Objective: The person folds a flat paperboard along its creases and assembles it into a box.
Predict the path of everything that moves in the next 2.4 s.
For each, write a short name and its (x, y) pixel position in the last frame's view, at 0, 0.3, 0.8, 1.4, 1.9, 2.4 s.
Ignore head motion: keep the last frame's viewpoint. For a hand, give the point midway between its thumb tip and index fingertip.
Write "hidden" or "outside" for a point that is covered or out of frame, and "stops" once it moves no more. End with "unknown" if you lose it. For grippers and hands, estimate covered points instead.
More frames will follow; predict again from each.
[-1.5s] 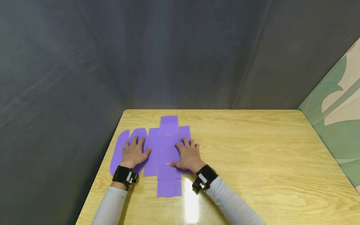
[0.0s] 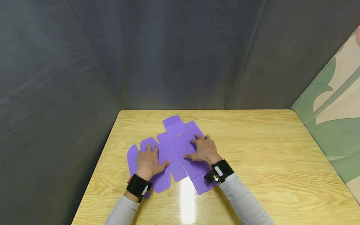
purple paperboard box blank: (172, 157) (174, 157) (177, 157) (182, 157) (186, 158) (191, 158)
left hand: (167, 155) (169, 155) (173, 156) (177, 158) (181, 161) (190, 170)
right hand: (191, 149) (192, 147) (195, 146) (199, 145) (202, 144) (204, 142)

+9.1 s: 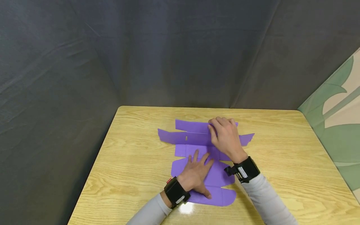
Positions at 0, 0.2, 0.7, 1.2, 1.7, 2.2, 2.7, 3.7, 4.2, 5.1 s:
right hand: (213, 125) (213, 126) (212, 130) (210, 130) (207, 134) (207, 137) (207, 140) stops

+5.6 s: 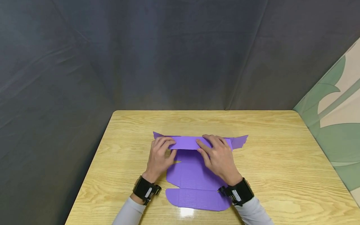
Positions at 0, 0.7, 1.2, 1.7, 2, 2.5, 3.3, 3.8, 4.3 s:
left hand: (180, 146) (184, 148) (185, 148) (186, 148) (187, 149) (186, 149) (186, 147) (186, 149) (185, 150)
right hand: (201, 145) (201, 145) (201, 145) (201, 145) (201, 145) (201, 145) (201, 144) (198, 144) (186, 147)

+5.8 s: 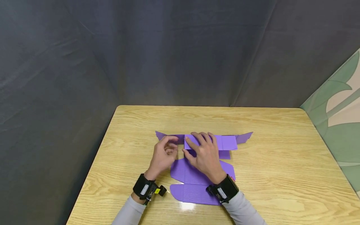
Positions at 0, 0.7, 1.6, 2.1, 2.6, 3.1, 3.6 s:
left hand: (182, 144) (175, 142) (183, 151) (183, 152) (185, 151) (187, 151) (189, 153)
right hand: (189, 144) (189, 144) (190, 144) (194, 144) (199, 144) stops

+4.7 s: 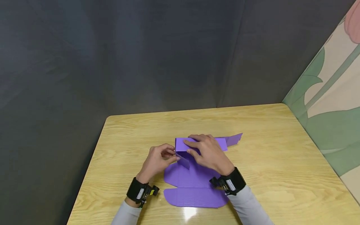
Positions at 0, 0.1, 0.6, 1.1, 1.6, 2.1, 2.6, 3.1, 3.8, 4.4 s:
purple paperboard box blank: (195, 166) (195, 166) (195, 165) (195, 165) (195, 166) (195, 166) (195, 165) (195, 165) (195, 166) (189, 159)
left hand: (181, 155) (182, 154) (184, 151) (185, 148) (185, 146) (183, 144) (183, 144) (182, 145) (182, 145) (172, 142)
right hand: (190, 146) (190, 146) (191, 145) (192, 145) (191, 145) (191, 144) (191, 143) (190, 143) (190, 144) (202, 140)

